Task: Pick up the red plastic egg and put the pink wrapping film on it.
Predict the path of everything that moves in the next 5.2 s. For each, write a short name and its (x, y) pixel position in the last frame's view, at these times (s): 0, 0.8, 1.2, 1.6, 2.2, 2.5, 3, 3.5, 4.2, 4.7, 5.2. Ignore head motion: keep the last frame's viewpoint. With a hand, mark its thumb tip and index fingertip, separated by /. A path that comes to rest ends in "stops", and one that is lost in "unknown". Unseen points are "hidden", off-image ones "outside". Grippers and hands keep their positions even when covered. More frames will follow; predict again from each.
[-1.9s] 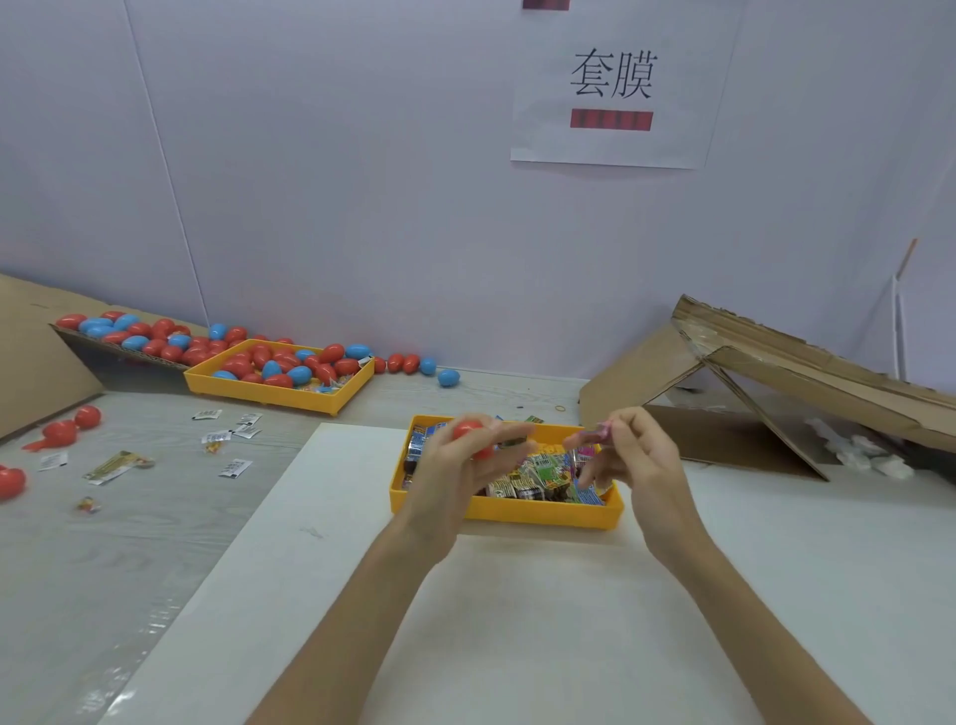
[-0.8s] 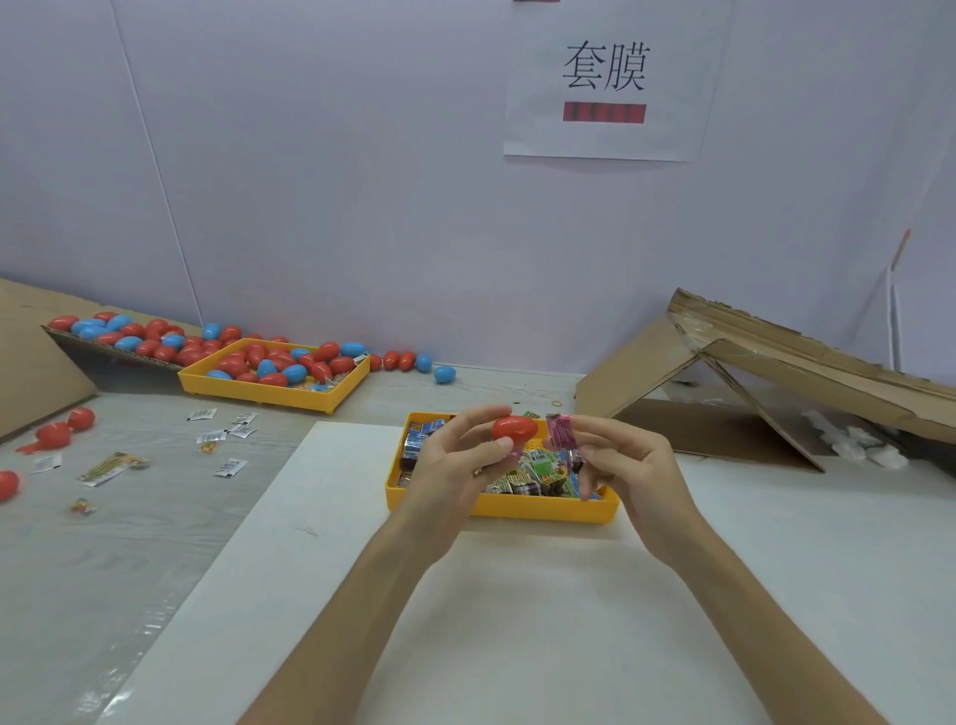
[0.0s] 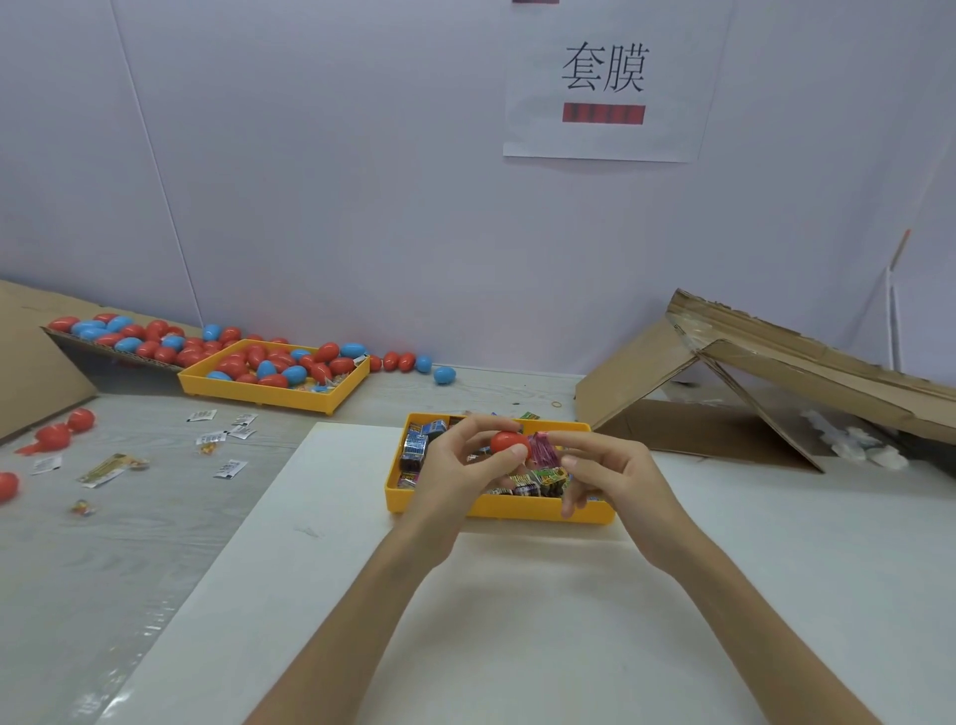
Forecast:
red plastic egg: (511, 444) (500, 448) (495, 444) (506, 438) (532, 458) (539, 459) (541, 476) (541, 475) (532, 475) stops
pink wrapping film: (544, 448) (532, 456) (523, 449) (528, 438) (550, 461) (554, 468) (549, 481) (550, 479) (545, 470) stops
left hand: (524, 446)/(521, 425) (525, 452)/(512, 432) (520, 444)/(506, 426) (517, 444)/(516, 426) (545, 463)/(536, 442) (541, 461)/(542, 442) (535, 455)/(539, 455) stops
right hand: (565, 461)/(543, 438) (557, 468)/(529, 442) (564, 467)/(524, 444) (577, 437)/(552, 431) (554, 448)/(534, 445) (554, 453)/(538, 438) (545, 465)/(535, 454) (548, 460)/(540, 453) (540, 466)/(536, 457) (548, 454)/(541, 449) (546, 462)/(545, 457)

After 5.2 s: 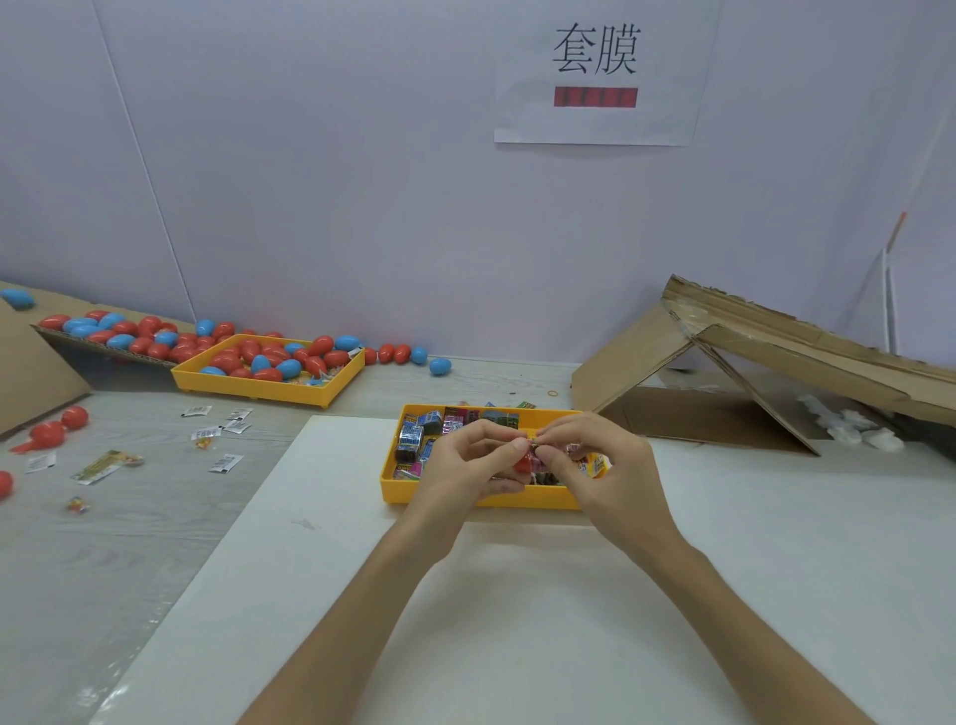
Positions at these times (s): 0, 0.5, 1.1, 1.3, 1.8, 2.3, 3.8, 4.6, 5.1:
red plastic egg: (526, 462) (530, 461) (529, 464) (533, 452) (529, 448) (530, 451) (527, 461) (533, 439) (534, 433)
pink wrapping film: (538, 456) (542, 457) (543, 466) (546, 454) (548, 452) (549, 457) (539, 453) (537, 435) (537, 436)
right hand: (540, 450)/(539, 445) (548, 439)/(542, 441) (541, 447)/(537, 446) (548, 444)/(542, 439) (553, 441)/(548, 436) (548, 443)/(545, 441) (534, 458)/(533, 430) (539, 447)/(550, 397) (538, 449)/(547, 402)

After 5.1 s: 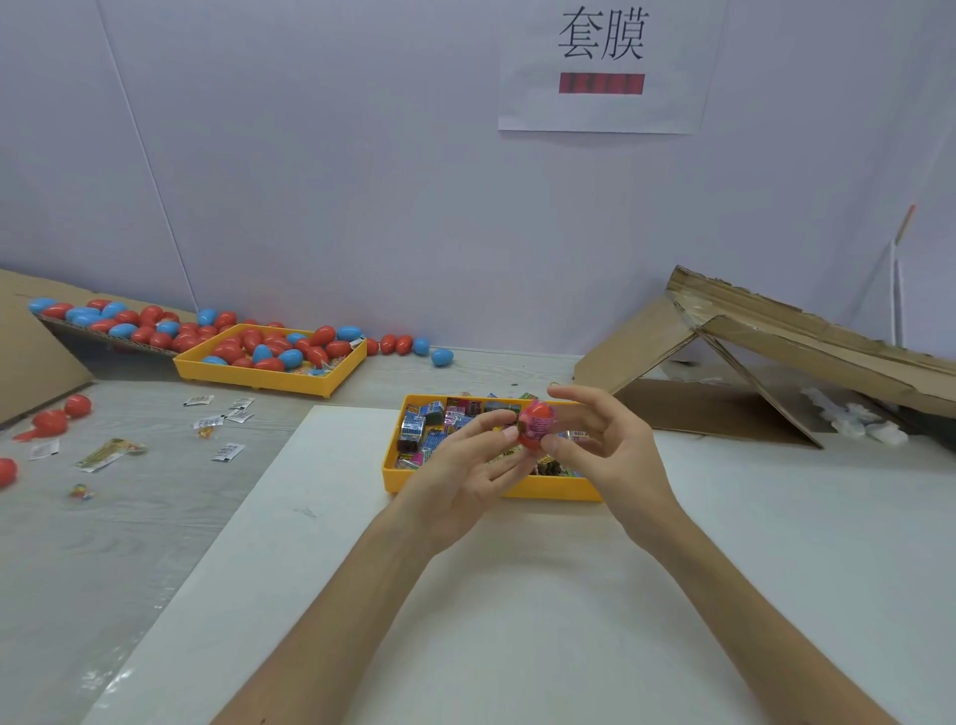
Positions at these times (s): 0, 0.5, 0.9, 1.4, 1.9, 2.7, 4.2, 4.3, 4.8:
red plastic egg: (536, 423) (534, 427) (527, 422) (523, 428) (544, 442) (547, 447) (549, 440) (547, 439) (535, 433)
pink wrapping film: (539, 426) (533, 436) (527, 432) (527, 431) (547, 436) (547, 438) (557, 434) (551, 428) (541, 426)
left hand: (522, 429)/(528, 413) (522, 438)/(523, 414) (522, 441)/(527, 411) (525, 421)/(539, 410) (541, 444)/(545, 410) (547, 454)/(549, 415) (544, 445)/(550, 408) (540, 440)/(548, 408) (536, 428)/(539, 409)
right hand: (541, 439)/(549, 392) (536, 445)/(535, 412) (535, 441)/(528, 409) (532, 442)/(532, 412) (554, 425)/(537, 422) (555, 429)/(544, 422) (561, 414)/(544, 421) (555, 413)/(535, 417) (553, 419)/(530, 419)

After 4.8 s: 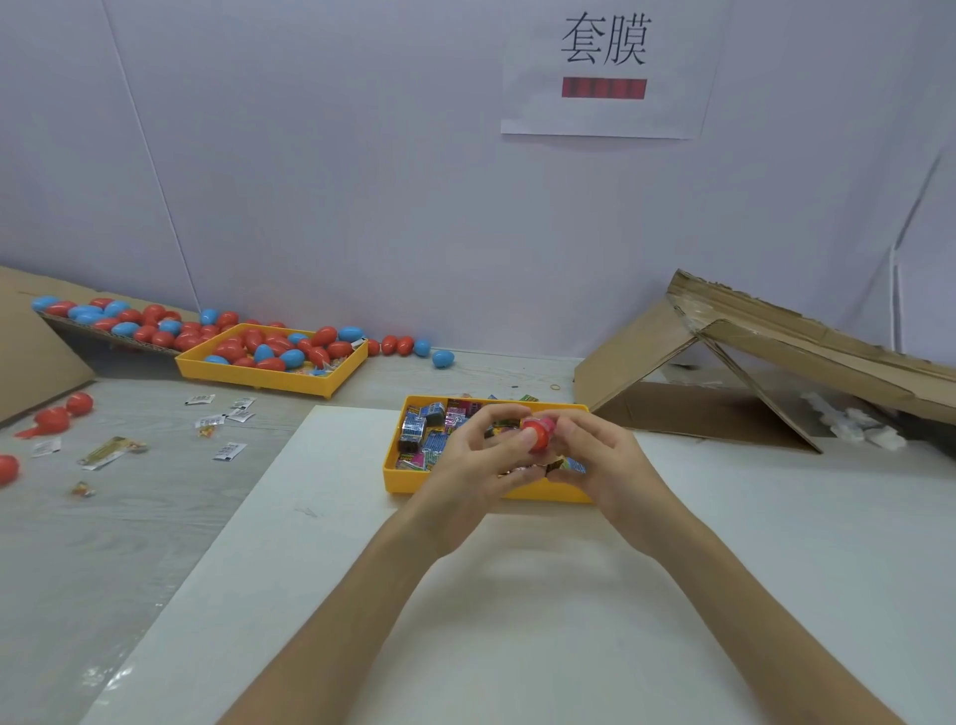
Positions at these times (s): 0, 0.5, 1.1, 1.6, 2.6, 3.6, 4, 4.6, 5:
pink wrapping film: (542, 428) (545, 432) (542, 429) (536, 429) (536, 416) (520, 422) stops
left hand: (537, 429)/(539, 410) (543, 440)/(553, 414) (548, 437)/(551, 407) (552, 443)/(551, 408) (536, 427)/(534, 404) (533, 429)/(533, 405) (508, 401)/(544, 412) (516, 412)/(525, 404) (526, 423)/(533, 404)
right hand: (553, 421)/(531, 421) (562, 424)/(546, 431) (556, 434)/(546, 420) (551, 424)/(544, 418) (557, 421)/(563, 413) (537, 444)/(536, 419) (529, 446)/(534, 406) (536, 444)/(540, 411) (538, 447)/(541, 416)

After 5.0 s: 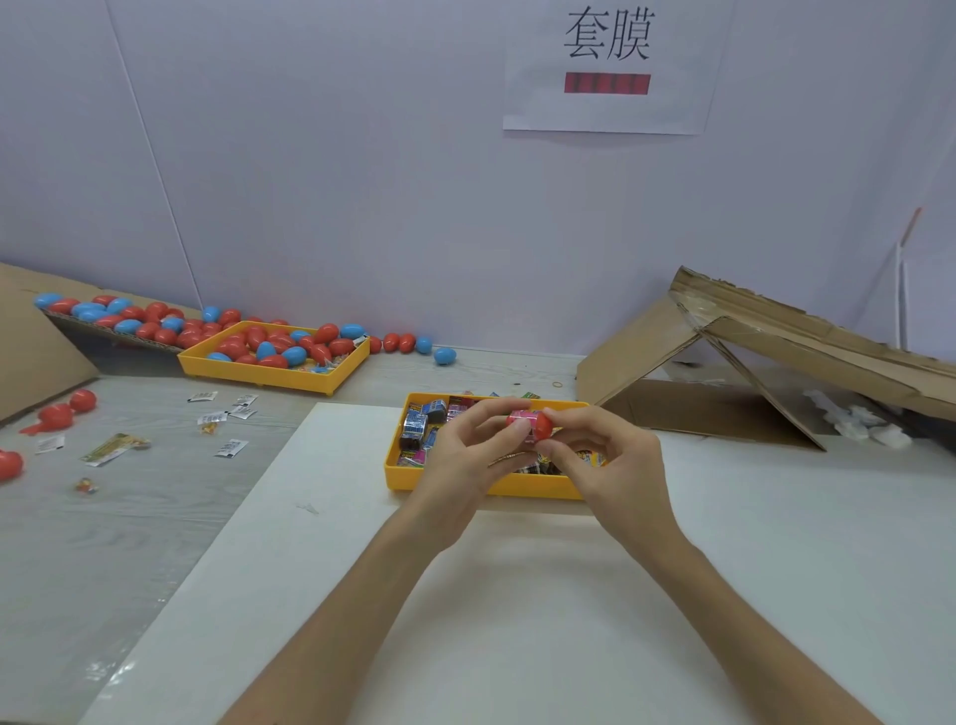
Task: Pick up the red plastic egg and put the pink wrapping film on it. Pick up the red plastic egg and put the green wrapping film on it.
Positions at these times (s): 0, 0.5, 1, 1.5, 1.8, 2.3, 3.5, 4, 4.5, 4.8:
red plastic egg: (532, 426) (529, 428) (550, 419) (527, 383) (691, 278) hidden hidden hidden hidden hidden
pink wrapping film: (524, 425) (523, 428) (553, 419) (532, 385) (698, 276) hidden hidden hidden hidden hidden
red plastic egg: (327, 333) (327, 333) (327, 333) (327, 333) (327, 333) (327, 333) (323, 321) (446, 318) (498, 383) (505, 405)
green wrapping film: hidden hidden hidden hidden hidden hidden (531, 435) (533, 424) (539, 432) (557, 436)
left hand: (527, 420)/(534, 401) (529, 422)/(534, 411) (515, 420)/(521, 409) (491, 418)/(501, 413) (491, 420)/(501, 415) (478, 409)/(486, 404) (328, 323)/(315, 316) (459, 332)/(453, 322) (508, 387)/(509, 372) (502, 388)/(526, 390)
right hand: (539, 444)/(542, 414) (538, 444)/(536, 406) (547, 437)/(564, 410) (538, 379)/(530, 379) (655, 298)/(636, 293) (535, 433)/(526, 430) (549, 461)/(533, 441) (538, 420)/(542, 424) (538, 437)/(546, 425) (553, 422)/(554, 428)

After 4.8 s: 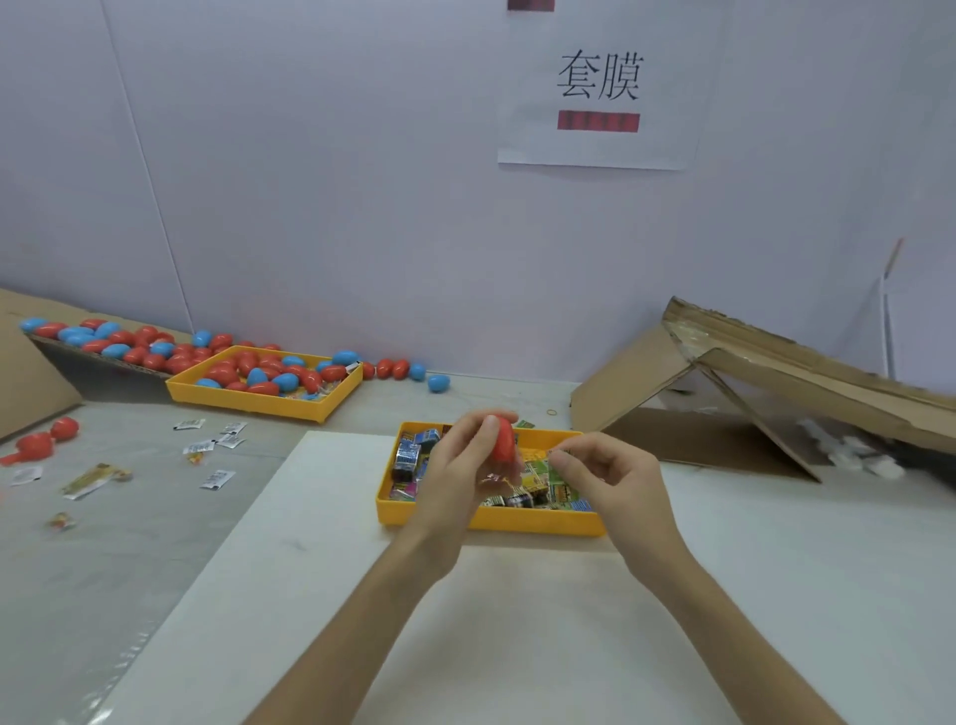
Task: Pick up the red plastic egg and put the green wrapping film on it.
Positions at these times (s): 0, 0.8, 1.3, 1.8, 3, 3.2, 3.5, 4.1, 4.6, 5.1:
red plastic egg: (500, 441) (514, 462) (510, 462) (501, 478) (488, 468) (489, 470) (486, 469) (497, 475) (509, 457) (523, 462)
green wrapping film: (553, 471) (554, 466) (549, 463) (552, 468) (534, 459) (535, 462) (535, 460) (541, 459) (564, 449) (558, 460)
left hand: (497, 421)/(521, 423) (510, 445)/(535, 440) (511, 472)/(543, 463) (543, 460)/(552, 477) (529, 448)/(528, 460) (533, 452)/(531, 461) (527, 449)/(525, 461) (541, 459)/(538, 463) (510, 452)/(537, 430) (538, 473)/(529, 437)
right hand: (549, 456)/(550, 463) (564, 454)/(557, 450) (552, 462)/(554, 461) (559, 461)/(548, 453) (537, 472)/(550, 468) (540, 472)/(549, 469) (534, 483)/(543, 454) (545, 474)/(549, 443) (565, 458)/(573, 436) (562, 462)/(562, 430)

